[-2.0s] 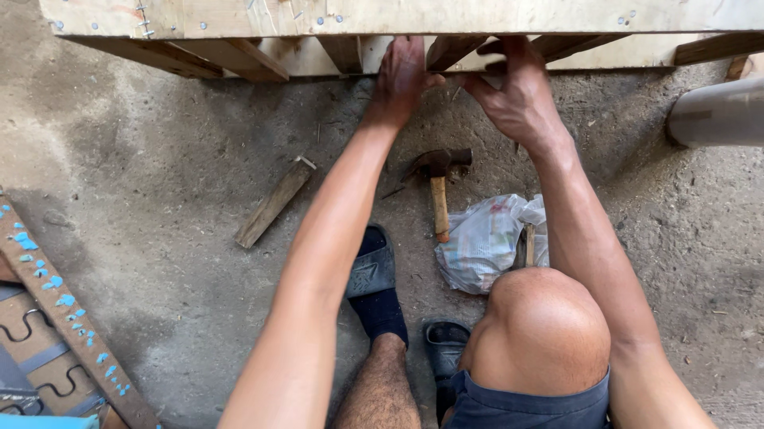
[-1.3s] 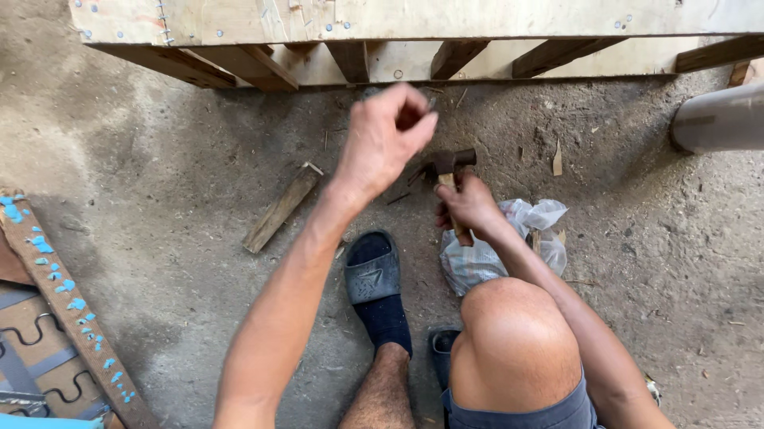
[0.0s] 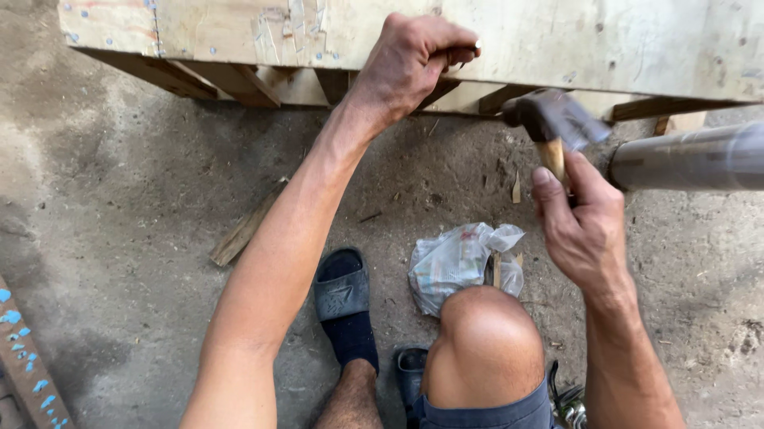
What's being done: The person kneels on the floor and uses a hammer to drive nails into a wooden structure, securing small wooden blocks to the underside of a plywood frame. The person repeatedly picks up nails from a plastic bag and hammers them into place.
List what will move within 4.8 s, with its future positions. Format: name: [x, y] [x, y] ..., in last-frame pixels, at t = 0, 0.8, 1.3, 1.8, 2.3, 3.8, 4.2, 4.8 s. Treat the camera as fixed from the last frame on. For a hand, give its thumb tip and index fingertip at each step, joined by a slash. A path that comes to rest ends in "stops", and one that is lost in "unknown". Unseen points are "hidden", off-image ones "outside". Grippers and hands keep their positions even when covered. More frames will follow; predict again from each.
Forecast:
claw hammer with wooden handle: [552, 149] [545, 72] [580, 73] [628, 65] [611, 55] [480, 94] [472, 185] [467, 206]
steel nail: [472, 52] [465, 62] [459, 65] [448, 84] [448, 84] [448, 84] [448, 84] hidden
steel nail: [370, 217] [370, 217] [370, 217] [370, 217] [370, 217] [370, 217] [370, 217] [384, 226]
left hand: [464, 49]/[475, 48] [461, 55]/[473, 57] [445, 59]/[460, 62] outside outside unknown
right hand: [541, 172]/[539, 148] [558, 94]/[598, 26] [549, 114]/[586, 53] [592, 116]/[636, 59] [551, 109]/[568, 85] [493, 124]/[499, 125] [477, 199]/[484, 199] [467, 225]/[482, 201]

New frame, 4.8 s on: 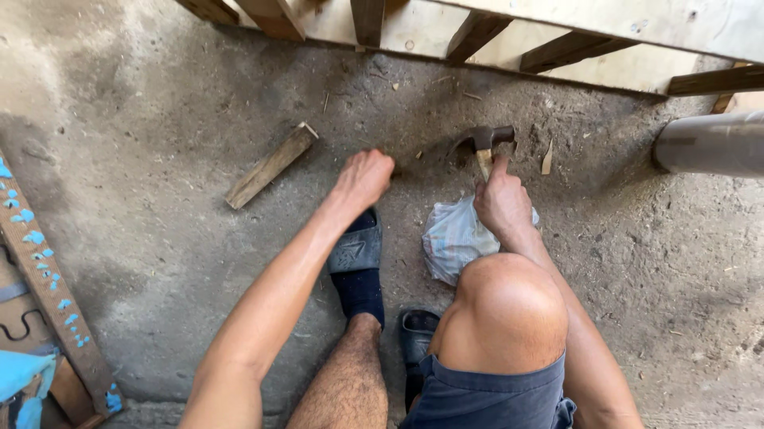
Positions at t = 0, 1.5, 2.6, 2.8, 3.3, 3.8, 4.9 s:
claw hammer with wooden handle: [485, 157] outside outside outside outside hidden hidden
steel nail: [395, 173] outside outside stops
left hand: [381, 176]/[381, 171] outside [439, 60]/[451, 35] [452, 63]/[461, 14] [455, 74]/[458, 41] [448, 77]/[462, 37] [445, 74]/[453, 41]
right hand: [481, 184]/[501, 161] [585, 26]/outside [627, 47]/outside [609, 62]/[646, 4] [590, 67]/[632, 6] [661, 35]/outside outside/[744, 90]

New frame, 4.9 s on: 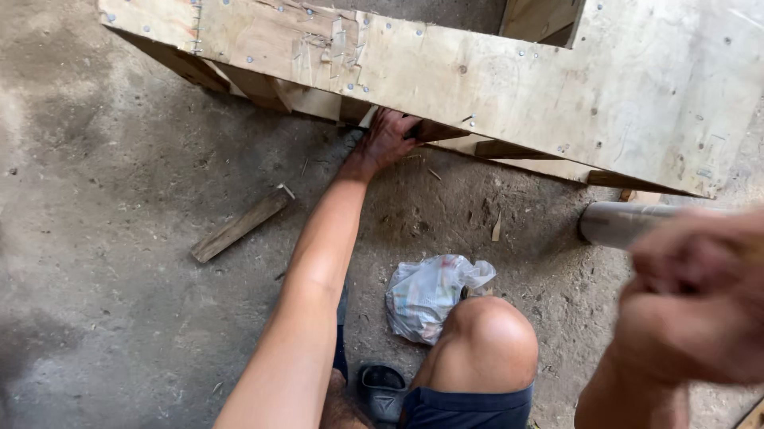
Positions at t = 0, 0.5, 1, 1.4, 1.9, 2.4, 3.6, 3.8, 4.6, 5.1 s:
claw hammer with wooden handle: hidden [742, 264] [504, 159] [499, 161] [522, 162] [526, 224] [546, 286] stops
short weathered wooden slat: [243, 224] [243, 224] [243, 224] [243, 224] [243, 224] [243, 224] [264, 218] [289, 225] [530, 228] [526, 210]
large plywood frame with struts: [489, 86] [489, 86] [489, 86] [489, 86] [489, 86] [489, 86] [499, 90] [470, 95] [461, 98] [461, 98]
left hand: [415, 143]/[423, 117] [422, 138]/[424, 121] [422, 138]/[424, 116] [419, 142]/[421, 126] [420, 143]/[422, 119] [417, 147]/[422, 120] [272, 221]/[264, 189] [286, 239]/[277, 199] [512, 228]/[514, 202] [516, 208]/[504, 207]
right hand: [698, 242]/[669, 230] [701, 251]/[643, 254] [502, 189]/[499, 201] [495, 184]/[489, 188] [503, 193]/[499, 207] [516, 240]/[512, 245] [510, 128]/[519, 122] [463, 134]/[456, 140] [491, 228]/[499, 207] [500, 207]/[501, 205]

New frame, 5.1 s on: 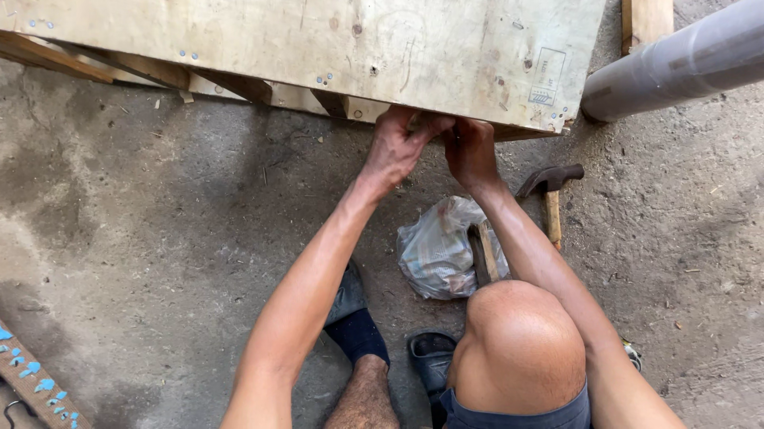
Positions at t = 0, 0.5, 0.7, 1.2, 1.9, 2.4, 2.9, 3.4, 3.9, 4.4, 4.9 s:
rusty bent nail: hidden hidden hidden hidden [283, 275] [274, 266] [257, 260] hidden hidden hidden [253, 269]
left hand: [444, 120]/[438, 124] [443, 120]/[444, 111] [443, 118]/[446, 108] [445, 120]/[443, 102] [281, 283]/[269, 276] [260, 283]/[267, 278] [247, 247]/[242, 234] [275, 271]/[265, 262] [269, 236]/[260, 225] [312, 236]/[309, 228] [460, 250]/[462, 240]
right hand: [441, 126]/[440, 122] [434, 126]/[439, 122] [435, 126]/[442, 120] [431, 131]/[440, 118] [539, 219]/[559, 213] [546, 215]/[564, 215] [544, 216]/[561, 215] [545, 215]/[562, 215] [542, 213]/[559, 210] [531, 215]/[549, 219] [535, 215]/[556, 217]

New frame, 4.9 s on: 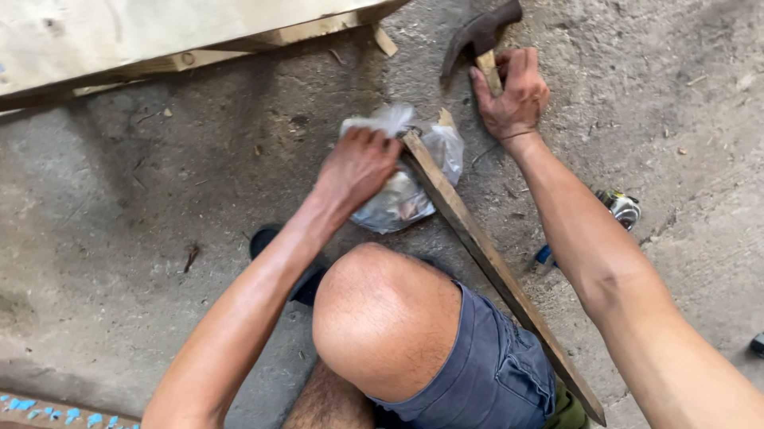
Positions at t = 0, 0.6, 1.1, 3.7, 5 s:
claw hammer with wooden handle: [486, 60] [469, 70] [475, 75] hidden [55, 107]
left hand: [387, 157]/[386, 144] [365, 190]/[362, 185] [360, 173]/[364, 171] outside [223, 3]/outside
right hand: [473, 70]/[500, 62] [465, 78]/[487, 69] [476, 86]/[496, 86] unknown

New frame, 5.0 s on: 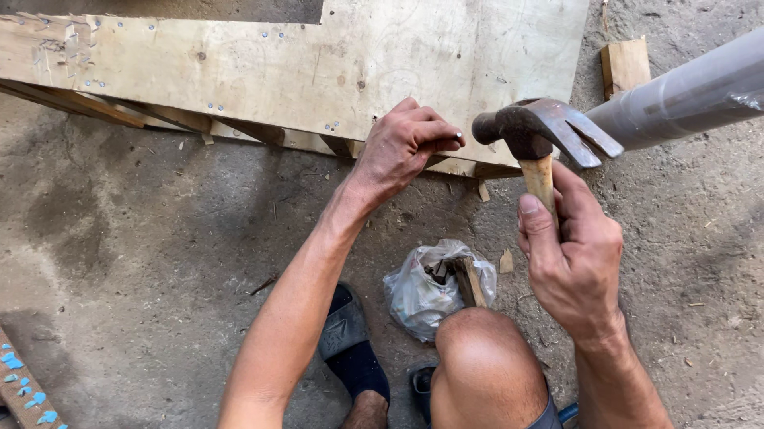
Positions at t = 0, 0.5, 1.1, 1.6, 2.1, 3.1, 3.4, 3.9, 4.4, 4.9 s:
claw hammer with wooden handle: [537, 173] [614, 194] [577, 197] [539, 185] [582, 96] [587, 100] [602, 105] [571, 268] [551, 270] [551, 270]
short weathered wooden slat: hidden [383, 235] [383, 235] [383, 235] [394, 211] [427, 164] [428, 164] [446, 159] [264, 303] [293, 236]
thick pale wooden block: [625, 68] [625, 68] [625, 68] [625, 68] [625, 68] [625, 68] [625, 68] [625, 68] [642, 59] [673, 129]
steel nail: [457, 138] [460, 143] [457, 151] [453, 153] [455, 141] stops
left hand: [457, 148]/[459, 141] [454, 151]/[459, 146] [454, 152]/[458, 150] [450, 148]/[456, 151] [363, 248]/[392, 241] [432, 168]/[425, 172] [437, 164]/[436, 157] [447, 169]/[441, 150] [292, 311]/[289, 284] [312, 236]/[309, 222]
right hand: [530, 207]/[545, 167] [558, 213]/[595, 154] [537, 211]/[565, 158] [526, 207]/[545, 156] [562, 119]/[589, 86] [576, 113]/[595, 82] [597, 124]/[601, 100] [588, 258]/[612, 243] [626, 95]/[641, 84] [651, 128]/[671, 123]

